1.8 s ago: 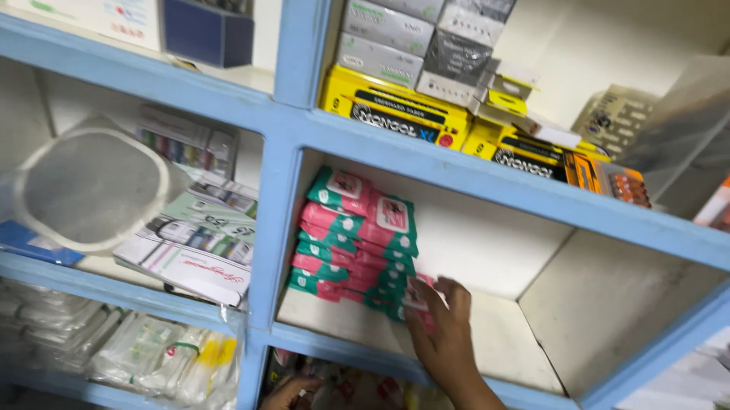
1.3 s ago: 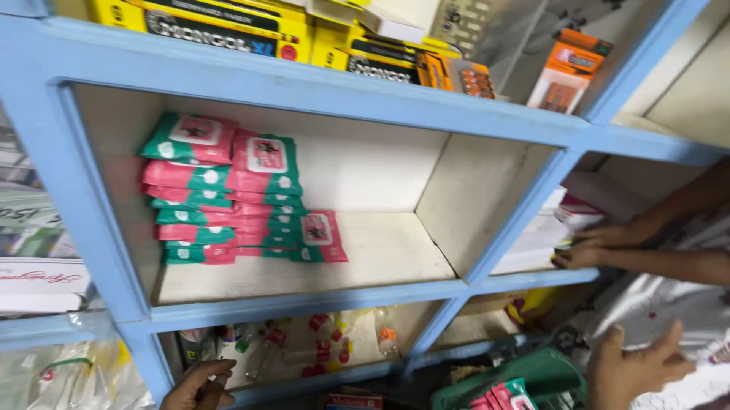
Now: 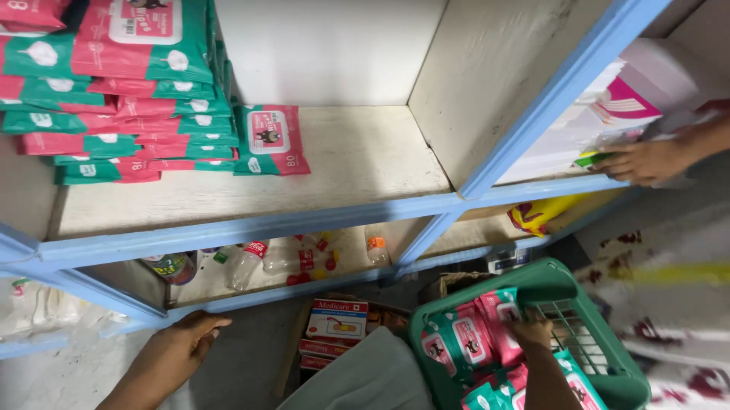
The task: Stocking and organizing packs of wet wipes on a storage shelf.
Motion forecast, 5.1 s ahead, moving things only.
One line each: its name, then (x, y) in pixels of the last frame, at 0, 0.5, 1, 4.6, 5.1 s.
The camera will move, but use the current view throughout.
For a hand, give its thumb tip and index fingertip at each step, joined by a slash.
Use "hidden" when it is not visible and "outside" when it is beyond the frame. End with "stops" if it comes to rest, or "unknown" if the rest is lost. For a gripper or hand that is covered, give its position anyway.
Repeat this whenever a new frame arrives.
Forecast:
pink and teal wet wipes pack: (503, 320) (514, 307) (527, 290) hidden (265, 217)
left hand: (212, 341)/(227, 316) (222, 336)/(237, 319) (231, 331)/(243, 316) unknown

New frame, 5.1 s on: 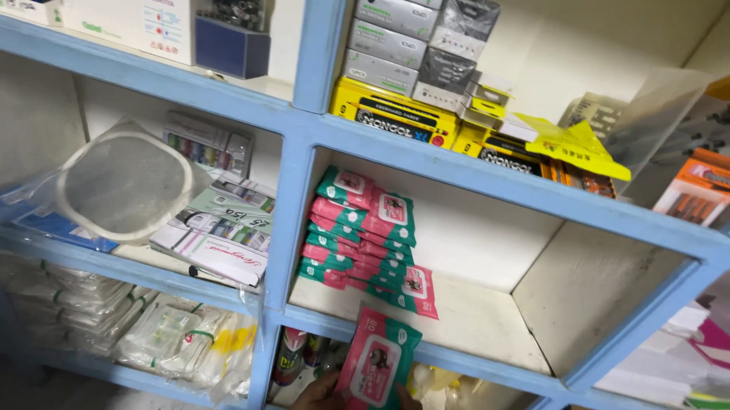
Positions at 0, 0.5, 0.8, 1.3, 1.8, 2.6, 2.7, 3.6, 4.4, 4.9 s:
pink and teal wet wipes pack: (378, 362) (401, 358) (408, 342) (414, 299) (409, 288) (410, 283) (411, 283) (417, 286) stops
left hand: (347, 394)/(356, 377) (377, 382)/(378, 352) (394, 356)/(398, 341) (401, 316)/(408, 305) (392, 314)/(403, 295) (387, 322)/(393, 300) (387, 324)/(395, 302) outside outside outside

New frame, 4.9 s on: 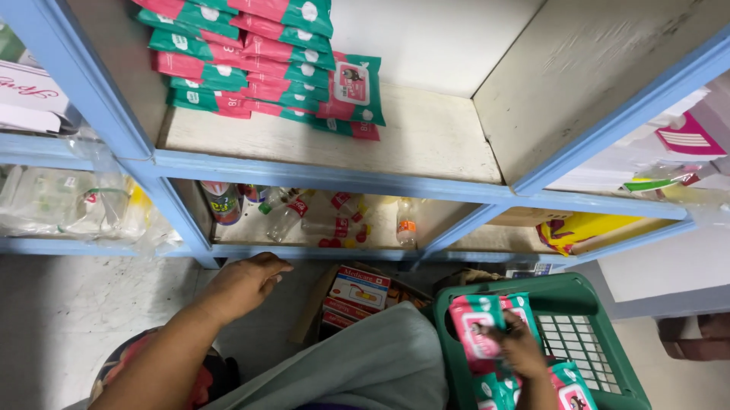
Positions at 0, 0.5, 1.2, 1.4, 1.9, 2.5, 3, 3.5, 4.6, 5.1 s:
pink and teal wet wipes pack: (479, 331) (371, 283) (283, 280) (275, 260) (266, 238) (260, 223) (277, 197) (285, 170) outside outside
left hand: (277, 282)/(290, 268) (298, 282)/(309, 261) (283, 271)/(288, 249) (270, 254)/(275, 232) (251, 237)/(257, 220) (237, 222)/(246, 200) (249, 239)/(242, 198) (251, 196)/(248, 160) (252, 46)/outside (251, 164)/(254, 147)
right hand: (482, 331)/(483, 322) (394, 282)/(399, 254) (341, 228)/(319, 230) (314, 267)/(309, 251) (327, 259)/(314, 255) (305, 243)/(302, 228) (314, 219)/(321, 201) unknown

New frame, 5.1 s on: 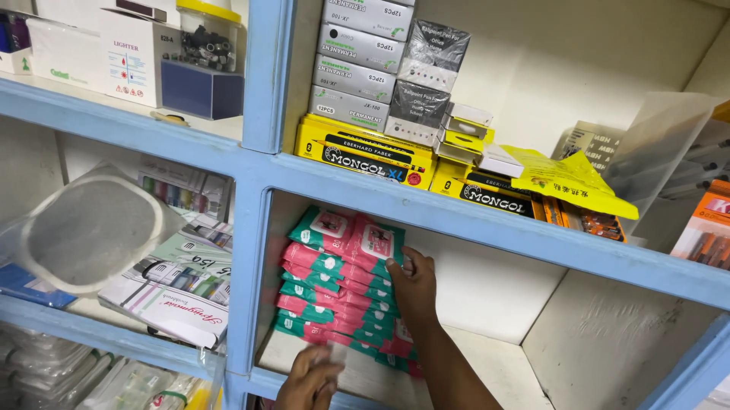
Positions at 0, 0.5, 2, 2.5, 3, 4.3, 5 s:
right hand: (389, 264)/(400, 254) outside unknown

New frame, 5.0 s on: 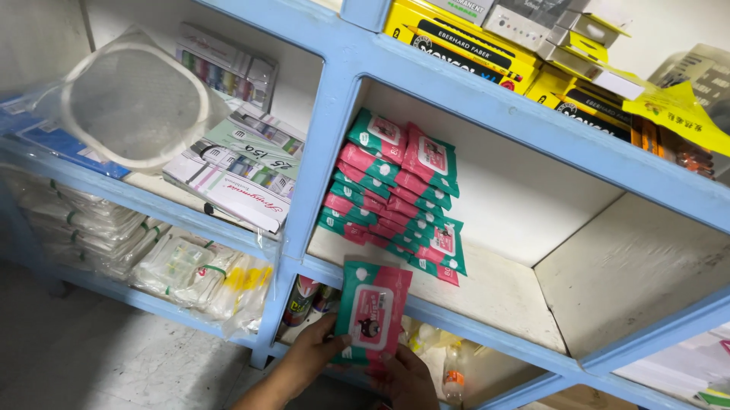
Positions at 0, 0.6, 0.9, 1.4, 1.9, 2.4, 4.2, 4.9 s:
pink and teal wet wipes pack: (372, 315) (376, 297) (379, 298) (439, 289) (458, 237) (456, 219) stops
left hand: (350, 339)/(356, 322) (346, 341)/(343, 300) (348, 338)/(352, 303) (407, 315)/(418, 291) (437, 258)/(444, 245) (435, 252)/(444, 238) (412, 306)/(425, 296) (347, 352)/(359, 344)
right hand: (388, 350)/(382, 336) (400, 339)/(408, 319) (396, 341)/(407, 321) (440, 331)/(453, 313) (467, 269)/(477, 252) (462, 250)/(471, 236) outside outside

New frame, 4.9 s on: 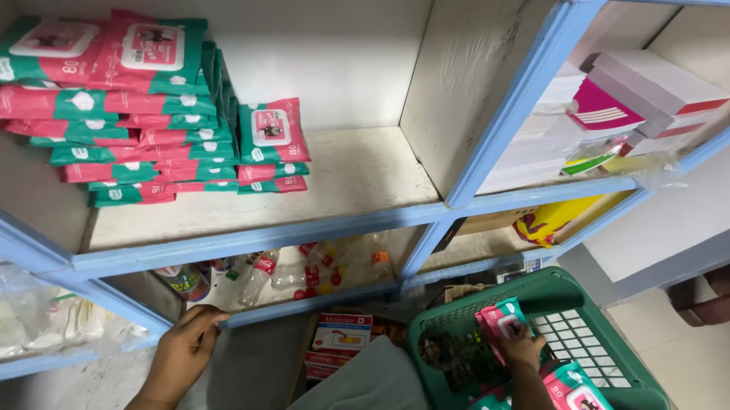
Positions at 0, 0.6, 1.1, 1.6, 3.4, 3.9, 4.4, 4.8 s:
pink and teal wet wipes pack: (505, 326) (491, 346) (435, 319) (267, 367) (256, 229) (277, 164) (256, 129) (261, 120)
left hand: (215, 328)/(225, 314) (233, 338)/(244, 326) (264, 333)/(272, 319) (244, 338)/(244, 331) (233, 275)/(229, 242) (253, 198)/(244, 175) (244, 172)/(240, 148) (238, 162)/(237, 143)
right hand: (498, 335)/(527, 319) (487, 346)/(485, 333) (452, 319)/(452, 296) (272, 340)/(269, 324) unknown

